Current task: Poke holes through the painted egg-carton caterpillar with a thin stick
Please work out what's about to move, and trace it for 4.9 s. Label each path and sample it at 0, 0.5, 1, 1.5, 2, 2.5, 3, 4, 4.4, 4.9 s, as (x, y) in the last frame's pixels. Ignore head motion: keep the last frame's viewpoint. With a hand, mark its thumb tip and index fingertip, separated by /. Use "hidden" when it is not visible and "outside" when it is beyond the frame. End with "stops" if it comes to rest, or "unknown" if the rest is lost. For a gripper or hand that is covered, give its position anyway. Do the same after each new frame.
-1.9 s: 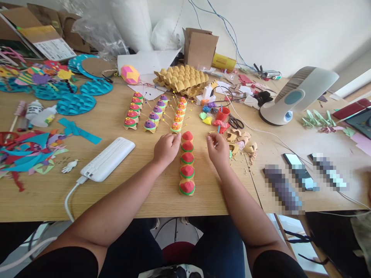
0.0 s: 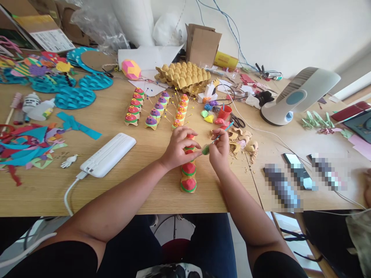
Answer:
thin blue stick: (228, 128) (213, 132) (214, 129) (212, 128) (211, 130) (228, 132) (210, 135) (228, 135) (213, 133) (215, 132)
small bag of green clay: (206, 150) (200, 144) (202, 146) (202, 145) (202, 146) (204, 140) (205, 138) (207, 139) (205, 144) (204, 143)
left hand: (201, 152)/(199, 149) (195, 143)/(194, 144) (197, 144)/(195, 146) (197, 144)/(197, 145) (197, 146)/(198, 145) (196, 142)/(195, 143) (196, 143)/(197, 144) (194, 143)/(201, 139) (196, 142)/(199, 142) (195, 140)/(198, 141)
right hand: (211, 146)/(212, 131) (191, 152)/(195, 135) (192, 151)/(197, 138) (192, 150)/(196, 138) (194, 149)/(195, 139) (199, 146)/(208, 139) (201, 144)/(201, 148) (201, 146)/(212, 127) (198, 147)/(201, 138) (201, 146)/(201, 137)

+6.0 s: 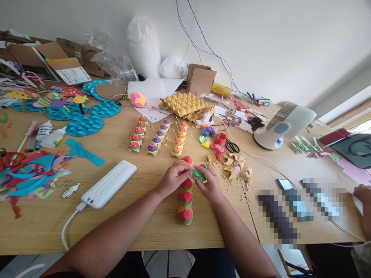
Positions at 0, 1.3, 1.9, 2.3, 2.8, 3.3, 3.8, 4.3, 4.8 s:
thin blue stick: (206, 166) (206, 166) (215, 161) (209, 163) (205, 161) (206, 161) (208, 161) (206, 162) (205, 163)
small bag of green clay: (198, 175) (199, 175) (204, 169) (201, 171) (200, 173) (203, 174) (202, 174) (202, 175) (201, 179)
small piece of green clay: hidden hidden (179, 160) (189, 170) (190, 171) (187, 166) stops
left hand: (193, 172)/(194, 172) (191, 172)/(193, 172) (180, 162)/(180, 159) (192, 176)/(191, 167) (190, 175)/(191, 168) (191, 174)/(188, 164) stops
right hand: (194, 176)/(193, 166) (194, 176)/(193, 168) (200, 170)/(200, 164) (195, 173)/(195, 164) (196, 174)/(194, 169) (196, 174)/(197, 174) (198, 173)/(197, 175) (195, 174)/(196, 176) (201, 171)/(195, 176)

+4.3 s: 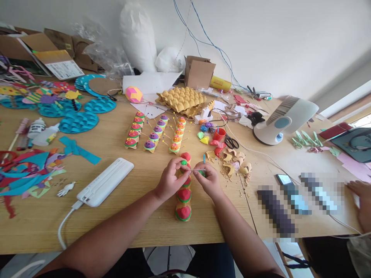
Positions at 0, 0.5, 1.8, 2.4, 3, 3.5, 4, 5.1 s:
thin blue stick: (205, 158) (203, 159) (208, 158) (208, 156) (213, 154) (218, 133) (209, 161) (209, 156)
small bag of green clay: (200, 172) (198, 175) (196, 176) (197, 176) (199, 165) (200, 135) (193, 134) (193, 134)
small piece of green clay: (184, 163) (183, 161) (183, 161) (182, 160) (178, 156) (181, 158) (187, 162) hidden
left hand: (189, 171)/(185, 161) (189, 171)/(184, 160) (191, 172)/(184, 160) (186, 169)/(183, 159) (177, 158)/(179, 157) (180, 159)/(182, 158) (177, 165)/(187, 160) (176, 163)/(185, 153)
right hand: (193, 171)/(194, 173) (199, 168)/(193, 172) (198, 169)/(198, 174) (200, 167)/(201, 170) (203, 158)/(206, 161) (206, 136)/(206, 133) (200, 165)/(196, 163) (198, 163)/(194, 160)

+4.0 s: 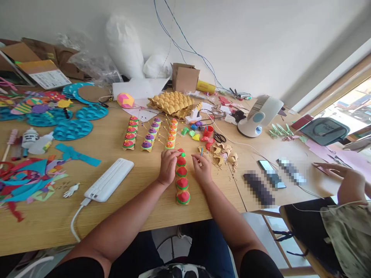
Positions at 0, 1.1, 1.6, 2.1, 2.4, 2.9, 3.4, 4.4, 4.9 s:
thin blue stick: (201, 153) (201, 149) (197, 152) (192, 154) stops
small piece of green clay: (183, 154) hidden hidden hidden (187, 162) (188, 162) (188, 163) (187, 164) (187, 161)
left hand: (174, 157)/(182, 154) (173, 156)/(180, 147) (187, 162)/(188, 156) (189, 162)/(188, 160) (188, 162)/(188, 156) (189, 163)/(189, 161) (189, 163)/(189, 159) (189, 164)/(188, 162) (188, 162)/(187, 162)
right hand: (194, 157)/(190, 156) (192, 156)/(188, 154) (188, 158)/(187, 160) (189, 160)/(188, 167) (188, 160)/(187, 163) (190, 158)/(189, 167) (187, 161)/(187, 165) (189, 162)/(189, 169) (188, 160)/(187, 165)

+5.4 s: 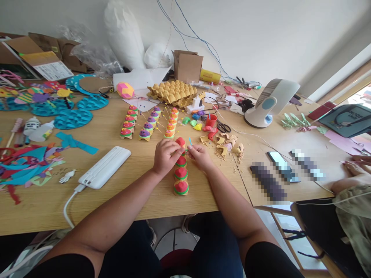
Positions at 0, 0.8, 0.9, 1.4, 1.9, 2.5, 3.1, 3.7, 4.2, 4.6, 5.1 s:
thin blue stick: (190, 142) (191, 140) (194, 140) (190, 141) (192, 140) (196, 138) (194, 138) (193, 139) (193, 139) (198, 138) (201, 137)
left hand: (184, 149)/(183, 151) (181, 146)/(180, 150) (182, 146)/(181, 146) (182, 145)/(179, 152) (182, 146)/(180, 149) (181, 145)/(180, 145) (183, 147)/(183, 145) (184, 147)/(183, 148) (183, 146)/(182, 150) (172, 140)/(175, 140) (175, 142)/(179, 144)
right hand: (187, 145)/(187, 155) (186, 146)/(187, 153) (185, 147)/(187, 150) (188, 144)/(188, 155) (189, 143)/(188, 152) (188, 146)/(189, 145) (189, 144)/(189, 149) (188, 145)/(188, 151) (189, 144)/(188, 152) (190, 142)/(190, 145) (193, 140)/(193, 144)

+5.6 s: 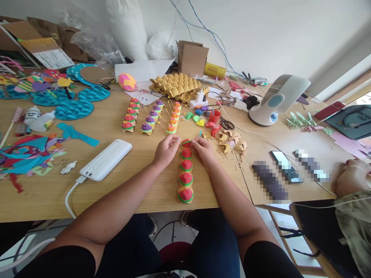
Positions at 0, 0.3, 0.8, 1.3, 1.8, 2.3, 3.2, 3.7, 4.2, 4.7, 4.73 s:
left hand: (181, 139)/(180, 140) (186, 144)/(183, 141) (184, 141)/(184, 140) (183, 141)/(181, 138) (183, 141)/(182, 139) (184, 141)/(181, 138) (184, 144)/(183, 139) (184, 146)/(185, 141) stops
right hand: (190, 140)/(191, 144) (190, 140)/(191, 143) (192, 138)/(191, 142) (191, 140)/(192, 142) (191, 141)/(192, 143) (190, 141)/(191, 143) (190, 142)/(192, 145) (191, 147)/(191, 147) stops

